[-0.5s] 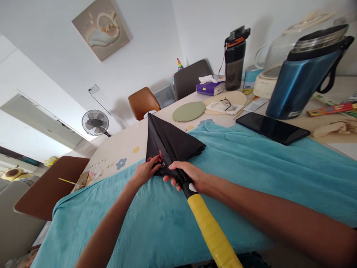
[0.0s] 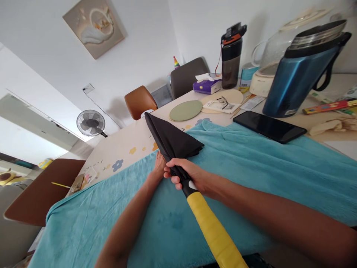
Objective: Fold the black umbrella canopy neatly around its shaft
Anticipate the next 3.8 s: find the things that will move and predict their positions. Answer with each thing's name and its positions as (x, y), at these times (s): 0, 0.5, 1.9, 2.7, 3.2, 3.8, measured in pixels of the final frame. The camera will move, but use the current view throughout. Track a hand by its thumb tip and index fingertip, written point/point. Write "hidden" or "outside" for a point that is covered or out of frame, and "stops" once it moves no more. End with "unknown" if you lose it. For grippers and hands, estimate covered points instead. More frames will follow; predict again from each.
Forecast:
right hand: (169, 164)/(169, 168) (168, 166)/(169, 170) (166, 178)/(168, 178) (165, 178)/(167, 178) (164, 177)/(169, 180) (165, 169)/(170, 174)

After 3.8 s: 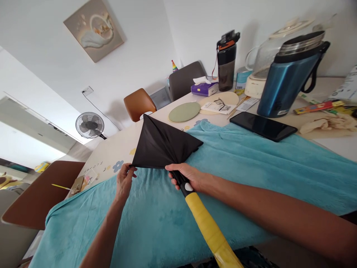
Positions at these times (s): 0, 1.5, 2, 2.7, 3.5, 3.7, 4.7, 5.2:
black umbrella with yellow handle: (171, 156) (174, 154) (173, 149) (171, 157) (165, 159) (166, 160) (169, 162) (168, 162)
right hand: (166, 168)/(171, 173) (167, 169)/(168, 172) (169, 156)/(171, 163) (168, 176)/(173, 178) (160, 173)/(160, 178) (161, 175)/(161, 176) (163, 175)/(167, 177) (164, 175)/(167, 176)

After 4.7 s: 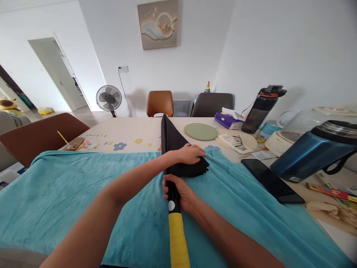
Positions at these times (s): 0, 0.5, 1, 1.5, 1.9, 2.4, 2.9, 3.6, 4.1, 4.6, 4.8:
left hand: (198, 159)/(206, 159) (190, 142)/(196, 143) (173, 135)/(178, 134) (149, 132)/(151, 131) (136, 140)/(138, 139) (133, 143)/(135, 142) (127, 160)/(133, 161) (153, 178)/(155, 170) (151, 172)/(152, 174) (144, 170)/(149, 172) (156, 161)/(163, 155)
right hand: (164, 176)/(167, 179) (165, 176)/(167, 179) (165, 172)/(167, 177) (171, 166)/(168, 174) (167, 169)/(168, 176) (166, 171)/(168, 177) (165, 171)/(170, 178) (168, 166)/(170, 175) (166, 168)/(168, 176) (164, 175)/(168, 179) (165, 175)/(169, 179)

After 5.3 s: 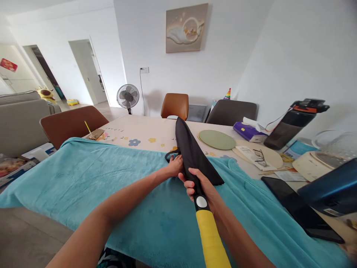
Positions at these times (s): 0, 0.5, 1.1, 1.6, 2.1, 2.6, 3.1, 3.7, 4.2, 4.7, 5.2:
black umbrella with yellow handle: (192, 162) (193, 165) (187, 167) (181, 168) (185, 169) (185, 171) (183, 168) (185, 167) (182, 168) (183, 168) (191, 165)
left hand: (187, 166)/(190, 163) (191, 182)/(194, 180) (190, 153)/(188, 156) (184, 155)/(188, 161) (179, 145)/(177, 147) (205, 163)/(215, 169) (160, 143)/(164, 143) (147, 158)/(150, 157) (160, 170)/(164, 167) (168, 163)/(174, 161) (186, 169)/(189, 168)
right hand: (188, 169)/(184, 174) (184, 176)/(186, 184) (176, 179)/(180, 186) (173, 178)/(169, 180) (174, 179)/(177, 185) (175, 180)/(176, 182) (177, 174)/(178, 180) (180, 170)/(179, 180) (177, 179)/(176, 184) (178, 179)/(176, 182) (186, 174)/(180, 176)

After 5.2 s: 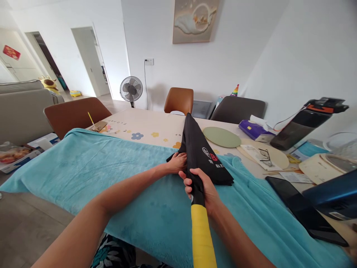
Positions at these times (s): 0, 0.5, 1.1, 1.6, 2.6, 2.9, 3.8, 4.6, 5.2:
black umbrella with yellow handle: (195, 161) (198, 160) (188, 162) (185, 162) (178, 156) (179, 159) stops
left hand: (189, 164)/(192, 164) (198, 172)/(204, 168) (179, 145)/(180, 147) (191, 147)/(187, 149) unknown
right hand: (190, 170)/(184, 171) (191, 171)/(189, 171) (178, 173)/(178, 177) (173, 173)/(175, 180) (168, 166)/(169, 168) (167, 166)/(169, 169) (168, 168)/(169, 168) (171, 163)/(171, 168) (172, 165)/(172, 169)

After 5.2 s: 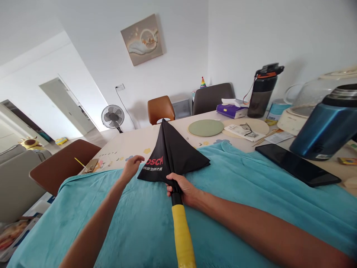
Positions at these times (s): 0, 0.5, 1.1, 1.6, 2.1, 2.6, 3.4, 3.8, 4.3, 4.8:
black umbrella with yellow handle: (172, 165) (176, 157) (179, 156) (178, 161) (178, 157) (179, 161) (177, 161) (177, 161) (181, 154) (181, 153)
right hand: (167, 176)/(169, 180) (170, 165)/(168, 168) (171, 167)/(174, 169) (169, 172)/(170, 173) (170, 175)/(170, 173) (169, 174)/(171, 174) (170, 170)/(172, 173) (170, 171)/(172, 174) (171, 162)/(171, 164) (172, 161)/(175, 163)

